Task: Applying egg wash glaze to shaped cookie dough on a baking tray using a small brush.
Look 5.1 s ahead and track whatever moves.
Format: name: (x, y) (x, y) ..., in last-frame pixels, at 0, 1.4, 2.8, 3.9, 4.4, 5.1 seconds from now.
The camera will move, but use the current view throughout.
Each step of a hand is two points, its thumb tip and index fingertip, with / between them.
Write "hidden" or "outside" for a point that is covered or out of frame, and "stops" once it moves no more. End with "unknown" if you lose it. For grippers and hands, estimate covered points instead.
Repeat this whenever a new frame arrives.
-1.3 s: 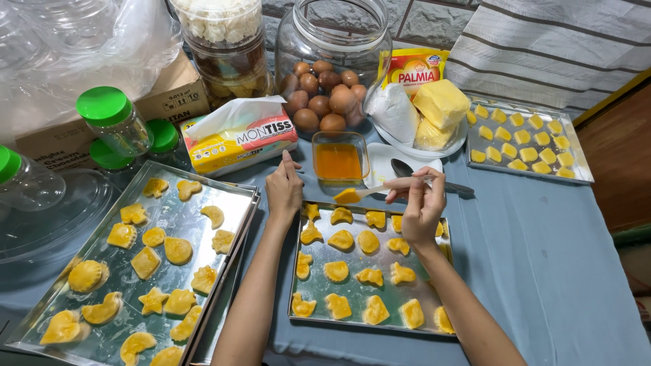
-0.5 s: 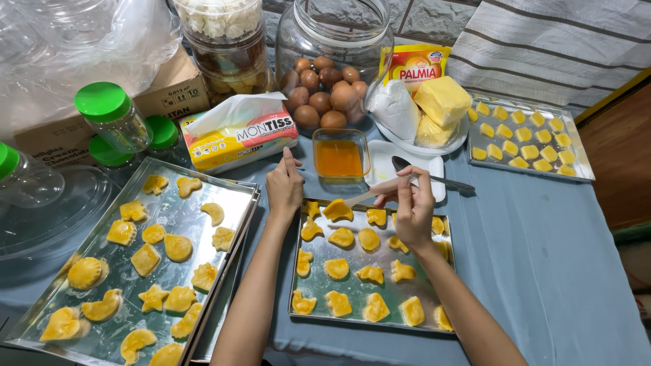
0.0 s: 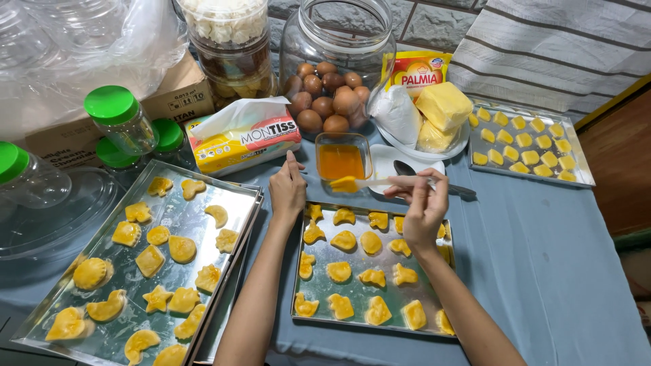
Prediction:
small pastry brush with translucent handle: (378, 182) (360, 205) (354, 203) (354, 209) (343, 218) (348, 205)
right hand: (425, 180)/(416, 173) (405, 182)/(391, 180) (397, 189)/(385, 186) (396, 190)/(381, 189) (384, 193)/(370, 196) (394, 190)/(380, 189)

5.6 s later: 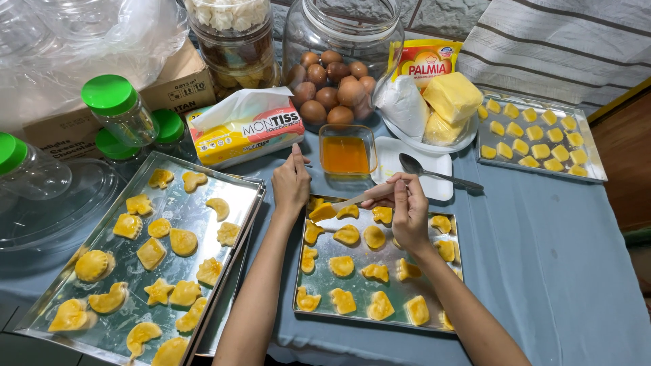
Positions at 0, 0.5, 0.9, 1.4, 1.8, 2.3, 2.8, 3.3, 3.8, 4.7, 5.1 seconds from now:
small pastry brush with translucent handle: (354, 200) (354, 203) (382, 170) (397, 164) (406, 170) (393, 210) (389, 213) (394, 207) (387, 211) (380, 211) (377, 214)
right hand: (403, 185)/(389, 183) (402, 184)/(388, 183) (439, 178)/(425, 171) (442, 175)/(430, 170) (445, 170)/(437, 168) (423, 182)/(418, 182) (425, 192)/(420, 189) (430, 190)/(424, 187) (424, 193)/(418, 190) (418, 197)/(410, 194) (416, 199)/(407, 196)

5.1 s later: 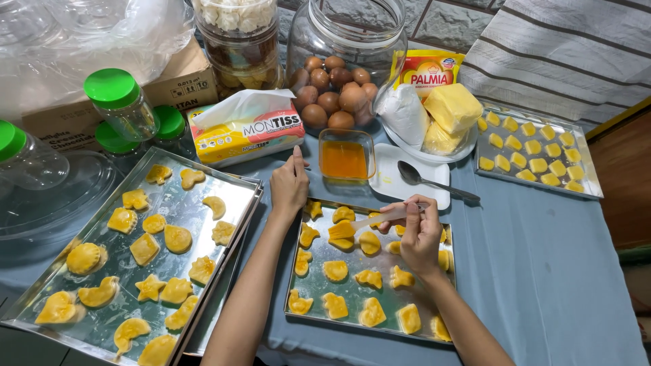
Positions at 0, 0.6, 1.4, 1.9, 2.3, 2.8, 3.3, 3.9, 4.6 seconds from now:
small pastry brush with translucent handle: (373, 220) (373, 221) (390, 221) (382, 220) (380, 217) (378, 217) (375, 220) (379, 226) (374, 224)
right hand: (413, 206)/(404, 203) (417, 205)/(407, 203) (432, 200)/(419, 198) (432, 200)/(418, 199) (430, 201)/(415, 199) (425, 202)/(412, 200) (419, 202)/(407, 202) (424, 203)/(410, 204) (418, 207)/(406, 208)

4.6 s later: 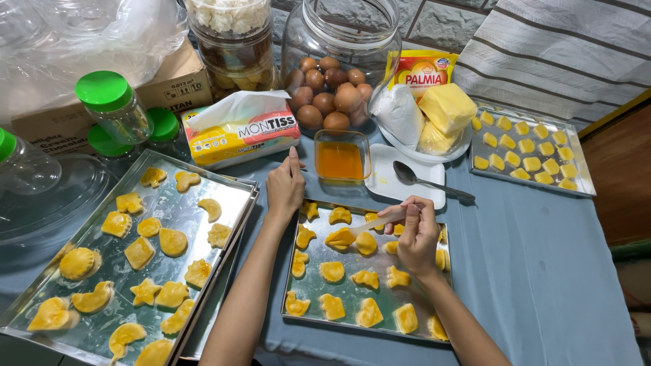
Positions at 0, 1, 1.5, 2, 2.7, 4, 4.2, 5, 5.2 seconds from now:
small pastry brush with translucent handle: (370, 225) (371, 224) (363, 227) (361, 227) (395, 210) (387, 219) (371, 225) (378, 218) (372, 225)
right hand: (414, 207)/(402, 208) (416, 204)/(403, 203) (382, 211)/(392, 203) (379, 213)/(388, 207) (423, 194)/(428, 190) (415, 200)/(419, 195) (398, 205)/(403, 201) (404, 204)/(410, 203) (397, 210)/(402, 209)

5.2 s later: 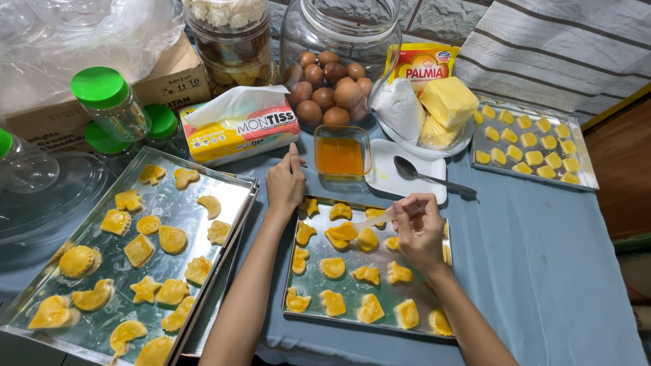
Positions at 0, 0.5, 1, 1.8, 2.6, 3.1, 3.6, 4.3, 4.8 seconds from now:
small pastry brush with translucent handle: (372, 222) (374, 228) (375, 232) (379, 235) (382, 228) (381, 232) (378, 222) (382, 233) (378, 228)
right hand: (398, 206)/(403, 205) (400, 214)/(404, 215) (401, 222)/(404, 224) (403, 222)/(403, 224) (413, 213)/(410, 215) (412, 221)/(409, 221) (412, 216)/(407, 217) (409, 218)/(401, 220) (418, 234)/(402, 236)

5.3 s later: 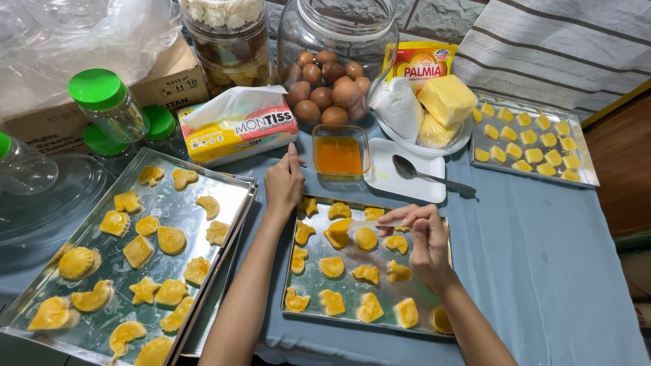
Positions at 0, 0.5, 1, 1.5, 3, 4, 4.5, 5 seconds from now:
small pastry brush with translucent handle: (370, 224) (367, 228) (367, 231) (367, 235) (380, 235) (383, 241) (375, 242) (407, 221)
right hand: (425, 222)/(404, 229) (411, 221)/(394, 231) (413, 219)/(398, 232) (413, 225)/(397, 235) (424, 221)/(407, 235) (434, 247)/(413, 250) (429, 264)/(404, 264) (469, 200)/(447, 208)

